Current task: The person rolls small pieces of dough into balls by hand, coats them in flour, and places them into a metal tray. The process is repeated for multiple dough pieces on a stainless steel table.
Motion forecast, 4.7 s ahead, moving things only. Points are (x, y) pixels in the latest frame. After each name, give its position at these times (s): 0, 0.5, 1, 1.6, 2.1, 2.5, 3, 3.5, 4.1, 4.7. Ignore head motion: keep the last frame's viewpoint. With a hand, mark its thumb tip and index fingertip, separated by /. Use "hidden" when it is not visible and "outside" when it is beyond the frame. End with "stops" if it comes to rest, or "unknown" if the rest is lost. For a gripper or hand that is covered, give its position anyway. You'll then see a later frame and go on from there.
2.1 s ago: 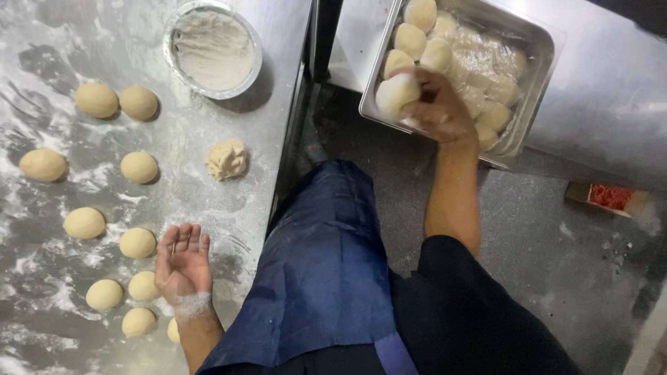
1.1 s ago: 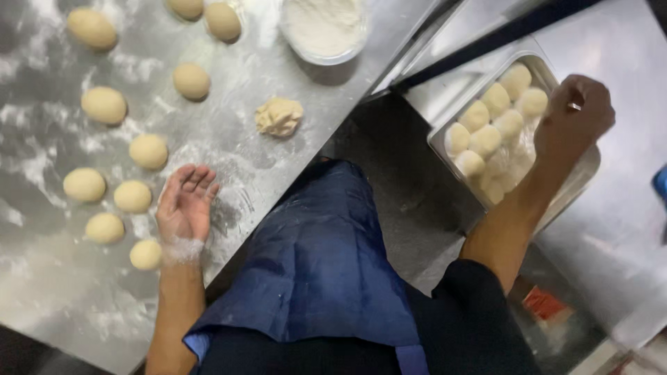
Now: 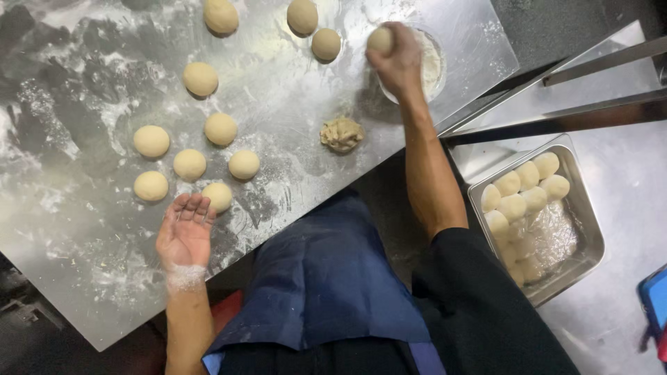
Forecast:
dough ball: (381, 42) (392, 45) (396, 71) (439, 141) (488, 228) (487, 227) (505, 233) stops
dough ball: (244, 164) (244, 164) (244, 164) (244, 164) (244, 164) (244, 164) (244, 164) (253, 166) (358, 113) (381, 44)
left hand: (168, 207)/(185, 195) (190, 209)/(205, 198) (195, 206)/(210, 194) (217, 178)/(235, 171) (275, 180)/(288, 177) (280, 191)/(292, 187) (270, 189)/(283, 183) (201, 243)/(213, 231) (198, 225)/(210, 212) (213, 223)/(223, 210)
right hand: (370, 46)/(385, 24) (389, 54)/(400, 36) (390, 72)/(396, 51) (442, 154)/(440, 132) (482, 226)/(485, 210) (479, 224)/(477, 210) (530, 221)/(531, 215) (250, 168)/(251, 144) (354, 121)/(359, 97) (375, 51)/(384, 37)

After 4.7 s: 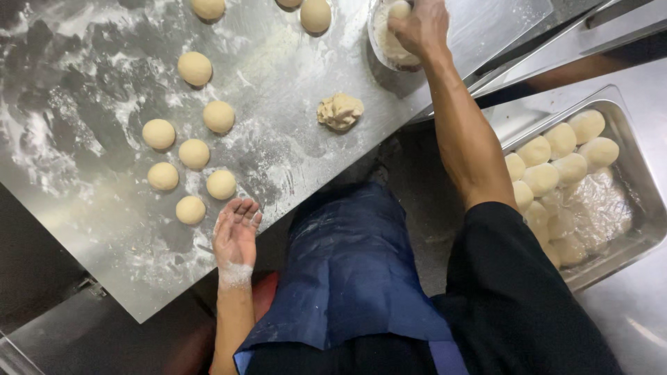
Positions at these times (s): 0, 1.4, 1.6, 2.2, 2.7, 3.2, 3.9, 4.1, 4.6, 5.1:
dough ball: (399, 15) (541, 192) (546, 204) (575, 206) stops
dough ball: (218, 116) (218, 116) (218, 116) (218, 116) (237, 139) outside (404, 8) (409, 34) (457, 109) (554, 170)
left hand: (228, 213)/(238, 201) (301, 171)/(311, 164) (298, 181)/(308, 173) (227, 215)/(236, 204) (201, 236)/(207, 221) (199, 209)/(209, 197) (214, 207)/(224, 195) (219, 203)/(229, 191) (249, 169)/(263, 160) (286, 159)/(298, 153)
right hand: (393, 23)/(403, 6) (549, 195)/(550, 191) (557, 209)/(562, 204) (259, 130)/(256, 110) (239, 144)/(234, 116) outside (398, 23)/(415, 3) (406, 33)/(413, 22) (450, 123)/(455, 89) (566, 170)/(568, 166)

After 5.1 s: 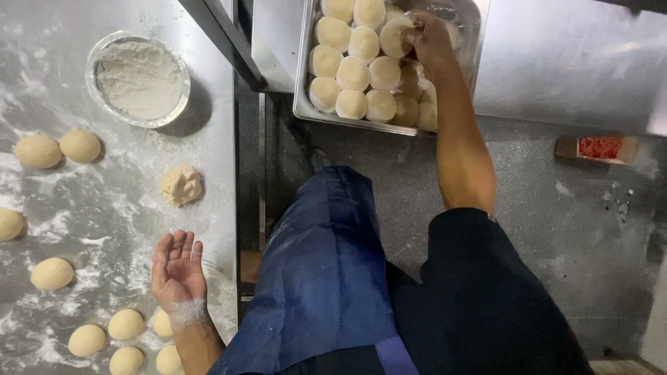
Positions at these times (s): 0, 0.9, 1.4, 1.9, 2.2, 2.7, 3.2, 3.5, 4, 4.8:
dough ball: (397, 37) (441, 5) (441, 5) (441, 5) (441, 5) (441, 5) (441, 5) (441, 5) (441, 5) hidden
dough ball: (163, 323) (163, 323) (163, 323) (165, 307) (179, 316) (281, 102) (99, 71) (68, 75) (129, 62) (104, 69)
left hand: (159, 254)/(168, 237) (166, 287)/(168, 272) (158, 325)/(158, 309) (181, 300)/(181, 289) (162, 303)/(165, 290) (140, 269)/(149, 249) (181, 266)/(184, 248) (200, 277)/(202, 260) (201, 297)/(200, 281) (228, 307)/(223, 292)
right hand: (405, 29)/(407, 21) (212, 155)/(204, 143) (158, 232)/(155, 219) (202, 266)/(187, 253) (211, 292)/(187, 276) (320, 106)/(319, 55) (138, 69)/(122, 38) (110, 70)/(95, 34) (161, 48)/(117, 16) (147, 43)/(105, 15)

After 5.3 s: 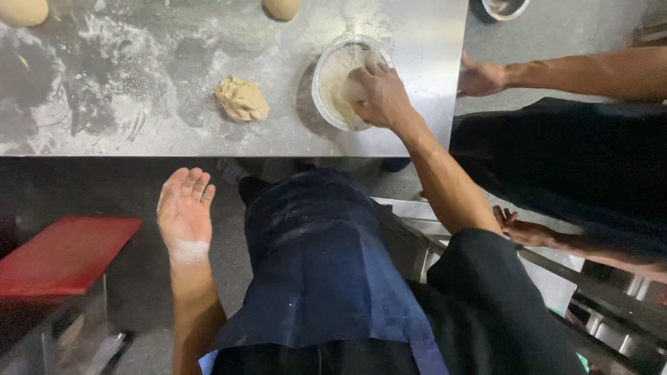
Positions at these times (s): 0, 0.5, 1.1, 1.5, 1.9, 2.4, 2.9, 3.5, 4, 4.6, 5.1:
dough ball: (355, 89) (346, 68) (341, 59) (358, 47) (303, 47) (373, 50) (359, 68) (345, 71) (397, 161) (424, 316) (415, 293)
left hand: (168, 184)/(181, 169) (149, 179)/(159, 163) (149, 146)/(162, 134) (164, 135)/(174, 120) (202, 123)/(216, 112) (188, 127)/(201, 115) (157, 147)/(168, 132) (154, 145)/(167, 131) (242, 115)/(252, 118) (218, 68)/(226, 77) (213, 81)/(221, 88)
right hand: (354, 95)/(350, 72) (352, 80)/(352, 47) (344, 69)/(346, 43) (358, 53)/(355, 26) (321, 45)/(304, 21) (370, 54)/(376, 36) (351, 74)/(357, 52) (344, 82)/(346, 57) (412, 172)/(411, 151) (425, 317)/(428, 317) (416, 297)/(411, 305)

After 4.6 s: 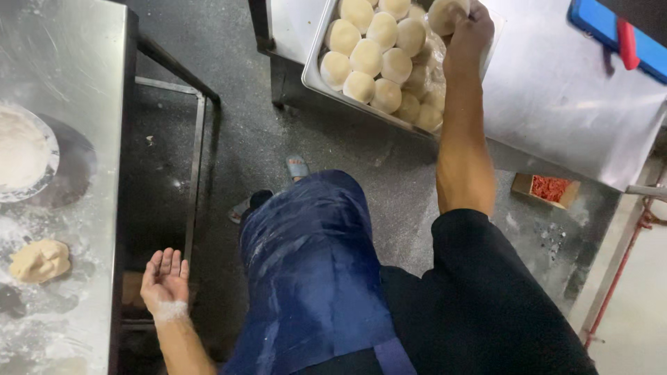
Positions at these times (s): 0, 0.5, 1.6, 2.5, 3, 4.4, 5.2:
dough ball: (447, 16) (420, 16) outside stops
dough ball: outside outside outside outside outside (47, 143) (257, 100)
left hand: (148, 265)/(158, 255) (159, 269)/(169, 258) (161, 264)/(160, 254) (134, 306)/(134, 293) (124, 316)/(126, 303) (118, 289)/(128, 274) (95, 261)/(110, 247)
right hand: (452, 11)/(454, 3) (427, 15)/(439, 22) (178, 189)/(167, 179) outside outside (79, 136)/(52, 115) (261, 101)/(257, 72)

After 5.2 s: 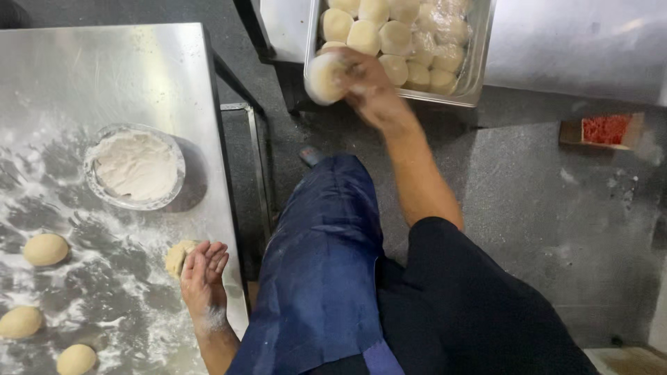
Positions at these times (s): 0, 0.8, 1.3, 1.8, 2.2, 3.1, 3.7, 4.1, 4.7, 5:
dough ball: (327, 78) (431, 89) hidden hidden hidden (389, 85) stops
dough ball: (46, 249) (46, 249) (46, 249) (56, 178) (60, 185) (143, 105) (108, 125) (122, 137) (143, 132) (386, 41)
left hand: (197, 252)/(206, 240) (212, 244)/(222, 234) (196, 260)/(203, 248) (193, 328)/(195, 314) (199, 333)/(202, 321) (164, 297)/(169, 285) (168, 300)/(173, 287) (168, 311)/(173, 297) (193, 268)/(201, 254) (190, 248)/(200, 237)
right hand: (332, 78)/(324, 52) (429, 82)/(432, 76) (244, 113)/(234, 109) (48, 161)/(46, 152) (71, 179)/(58, 162) (155, 88)/(140, 69) (147, 116)/(119, 95) (158, 129)/(132, 113) (167, 132)/(154, 108) (385, 44)/(388, 22)

